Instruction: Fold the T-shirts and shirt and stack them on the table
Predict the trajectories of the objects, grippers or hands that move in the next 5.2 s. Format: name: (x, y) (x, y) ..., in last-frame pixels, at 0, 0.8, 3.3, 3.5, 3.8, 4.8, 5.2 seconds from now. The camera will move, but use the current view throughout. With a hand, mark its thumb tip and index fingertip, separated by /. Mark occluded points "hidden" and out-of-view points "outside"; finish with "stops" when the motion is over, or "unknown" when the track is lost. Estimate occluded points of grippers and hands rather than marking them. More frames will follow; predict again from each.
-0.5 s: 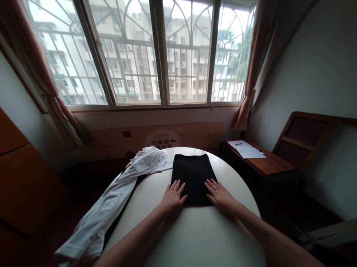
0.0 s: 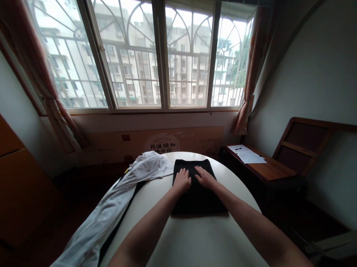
left hand: (190, 179)/(187, 171) (187, 167)/(184, 162) (183, 181)/(203, 177) (182, 183)/(199, 179) (177, 187)/(195, 184) (166, 197)/(184, 195) (168, 202)/(191, 204)
right hand: (197, 177)/(195, 168) (199, 166)/(202, 161) (203, 202)/(202, 196) (211, 200)/(209, 196) (220, 212)/(214, 198) (208, 213)/(202, 208) (191, 225)/(186, 223)

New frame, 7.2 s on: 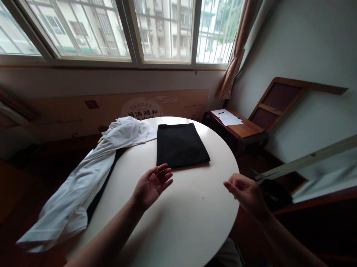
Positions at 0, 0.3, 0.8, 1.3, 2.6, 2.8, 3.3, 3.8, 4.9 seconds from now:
folded black T-shirt: (181, 145) (181, 145) (181, 145) (181, 145) (182, 137) (182, 138) (183, 139) (217, 146) (200, 136)
left hand: (159, 168)/(166, 166) (159, 169)/(163, 167) (162, 171)/(166, 170) (164, 169)/(164, 171) (165, 151)/(168, 148) (162, 158)/(168, 150) (163, 154)/(165, 152) (186, 114)/(183, 116) (186, 157)/(195, 152)
right hand: (224, 183)/(232, 194) (219, 202)/(213, 198) (244, 184)/(245, 186) (216, 196)/(211, 191) (196, 160)/(190, 145) (203, 157)/(195, 148) (209, 153)/(203, 150) (246, 109)/(242, 106) (229, 147)/(222, 142)

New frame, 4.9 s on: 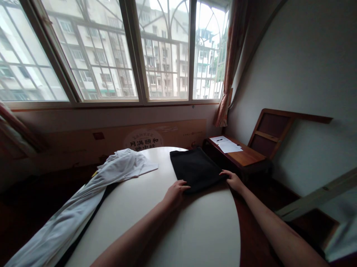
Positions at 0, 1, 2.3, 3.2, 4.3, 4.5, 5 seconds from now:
folded black T-shirt: (196, 169) (203, 177) (206, 174) stops
left hand: (181, 194)/(191, 188) (190, 206)/(198, 199) (173, 229)/(176, 226) (144, 200)/(146, 197) (144, 201)/(145, 201) (135, 194)/(144, 192) (121, 196)/(139, 191)
right hand: (229, 182)/(220, 175) (207, 161)/(209, 166) (169, 186)/(171, 186) (137, 228)/(142, 210) (137, 229)/(143, 212) (146, 221)/(145, 210) (157, 202)/(152, 202)

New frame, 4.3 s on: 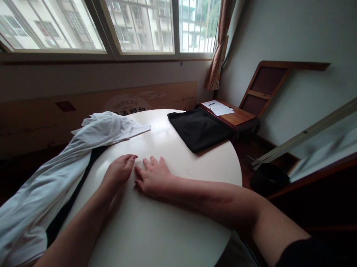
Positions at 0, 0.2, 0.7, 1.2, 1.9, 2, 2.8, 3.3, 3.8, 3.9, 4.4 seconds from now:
left hand: (135, 158)/(138, 159) (121, 150)/(134, 150) (105, 156)/(128, 151) (108, 155)/(134, 152) (149, 163)/(167, 163) (150, 163)/(166, 163) (151, 162)/(166, 162) (151, 163)/(169, 160) stops
right hand: (133, 182)/(136, 168) (141, 174)/(139, 165) (151, 156)/(145, 157) (154, 153)/(148, 154) (166, 141)/(168, 146) (166, 141)/(168, 146) (166, 147)/(163, 149) (164, 178)/(174, 172) (166, 172)/(174, 167) (167, 166)/(173, 163) (173, 165)/(170, 163)

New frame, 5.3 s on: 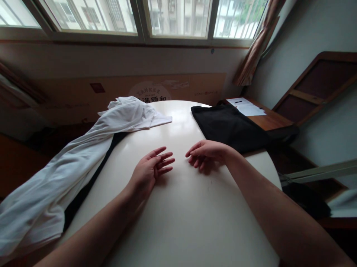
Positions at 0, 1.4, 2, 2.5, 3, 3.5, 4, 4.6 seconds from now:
left hand: (165, 158)/(167, 148) (146, 150)/(152, 147) (148, 149)/(154, 147) (167, 157)/(164, 147) (170, 165)/(161, 151) stops
right hand: (189, 156)/(187, 157) (169, 163)/(149, 170) (173, 150)/(166, 155) (188, 142)/(190, 143) (183, 148)/(185, 146) (187, 146)/(186, 145) (189, 143)/(187, 142) (185, 142)/(187, 142)

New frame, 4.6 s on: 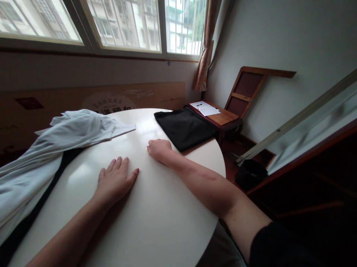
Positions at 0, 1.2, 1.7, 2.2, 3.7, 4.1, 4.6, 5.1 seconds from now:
white shirt: (45, 157) (45, 157) (45, 157) (42, 136) hidden (121, 185) (120, 206) (117, 227)
left hand: (135, 168)/(125, 159) (108, 155)/(108, 154) (108, 156)/(109, 155) (46, 146)/(38, 142) (153, 191)/(159, 189) (104, 160)/(103, 156) (121, 176)/(115, 188) (97, 169)/(102, 166)
right hand: (148, 146)/(151, 147) (156, 129)/(156, 132) (154, 127)/(152, 132) (152, 128)/(144, 136) unknown

